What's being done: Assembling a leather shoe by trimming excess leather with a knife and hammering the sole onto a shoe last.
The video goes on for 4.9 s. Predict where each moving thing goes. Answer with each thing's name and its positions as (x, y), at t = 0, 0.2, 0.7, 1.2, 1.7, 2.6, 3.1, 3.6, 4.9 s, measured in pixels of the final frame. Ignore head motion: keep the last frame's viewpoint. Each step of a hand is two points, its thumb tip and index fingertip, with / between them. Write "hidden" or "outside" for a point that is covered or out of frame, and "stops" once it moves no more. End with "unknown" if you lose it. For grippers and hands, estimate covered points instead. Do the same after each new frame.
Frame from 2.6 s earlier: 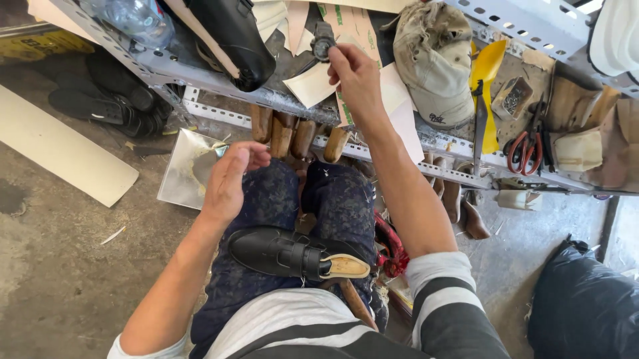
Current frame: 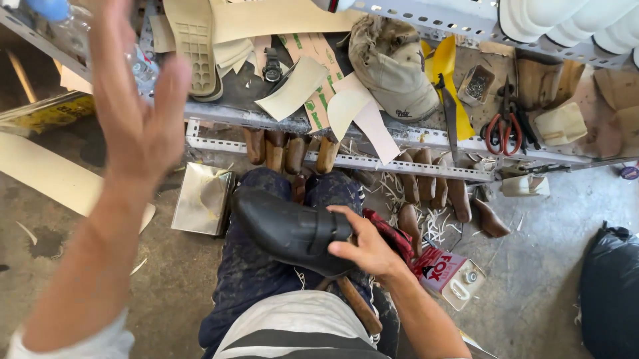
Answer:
black leather shoe on a last: (295, 232) (305, 237) (295, 248) (298, 234) (302, 229) stops
thin metal sharpening file: (283, 77) (283, 77) (283, 77) (283, 77) (281, 74) (328, 167) (265, 196) (314, 225) (318, 297)
wide-bladed steel knife: (449, 118) (449, 118) (449, 118) (449, 118) (449, 118) (449, 118) (463, 110) (425, 204) (359, 288)
right hand: (328, 248)/(319, 215) (338, 242)/(301, 239) (333, 296)/(335, 287) (330, 121)/(330, 118) (296, 61)/(293, 61) (353, 152)/(354, 148) (457, 114)/(459, 115) (430, 208)/(419, 207) (356, 310)/(355, 299)

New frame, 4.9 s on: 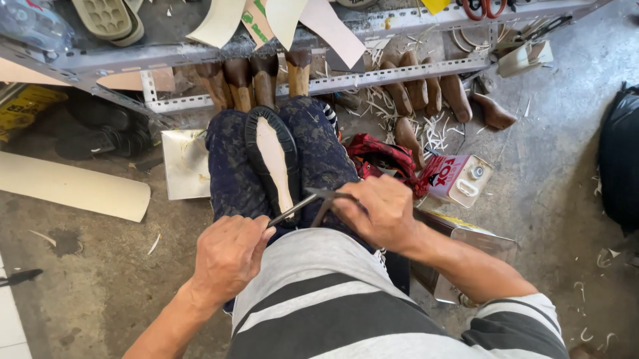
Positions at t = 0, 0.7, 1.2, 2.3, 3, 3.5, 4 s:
thin metal sharpening file: (289, 212) (299, 213) (292, 204) (285, 159) (163, 10) hidden hidden
wide-bladed steel knife: (334, 196) (338, 200) (329, 230) (317, 192) (367, 123) (316, 152) (309, 144)
left hand: (268, 231)/(263, 228) (276, 231)/(272, 227) (274, 223)/(269, 220) (260, 179)/(260, 188) (248, 92)/(233, 75) (285, 132)/(279, 110) (287, 139)/(279, 111)
right hand: (333, 216)/(332, 209) (336, 215)/(344, 226) (333, 223)/(337, 230) (324, 188)/(329, 187) (366, 127)/(358, 124) (317, 154)/(313, 161) (312, 149)/(309, 159)

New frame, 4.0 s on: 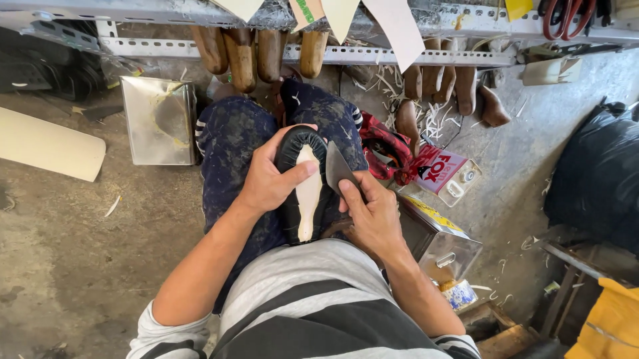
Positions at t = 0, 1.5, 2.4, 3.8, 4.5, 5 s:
wide-bladed steel knife: (342, 174) (337, 171) (336, 141) (329, 153) (355, 153) (339, 140)
left hand: (321, 169)/(314, 129) (274, 137)/(316, 130) (282, 143)/(317, 148) (304, 149)/(300, 149) (279, 141)/(310, 121) (263, 141)/(329, 135)
right hand: (346, 182)/(339, 191) (337, 174)/(339, 188) (335, 150)/(347, 166) (333, 160)/(340, 170) (359, 161)/(361, 173) (342, 146)/(352, 157)

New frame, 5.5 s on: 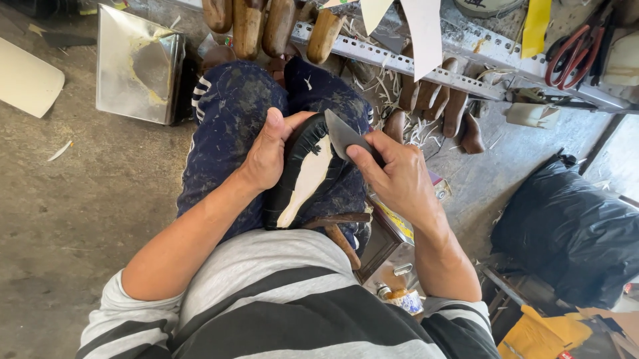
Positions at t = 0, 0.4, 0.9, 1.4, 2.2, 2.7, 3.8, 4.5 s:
black leather shoe on a last: (307, 173) (308, 170) (314, 183) (312, 178) (311, 184) (286, 168) (259, 167) (246, 171)
wide-bladed steel knife: (350, 142) (354, 148) (347, 132) (350, 132) (343, 141) (406, 158) (260, 190) (283, 190)
left hand: (272, 113)/(340, 127) (279, 112)/(338, 124) (283, 112)/(340, 130) (283, 117)/(339, 133) (275, 116)/(344, 138) (267, 140)/(255, 98) (174, 140)/(232, 105) (167, 147)/(225, 115)
right hand: (353, 148)/(363, 164) (354, 156)/(366, 164) (352, 136)/(365, 142) (352, 140)/(370, 141) (348, 155)/(370, 153) (406, 164)/(407, 136) (265, 213)/(259, 187) (288, 213)/(292, 181)

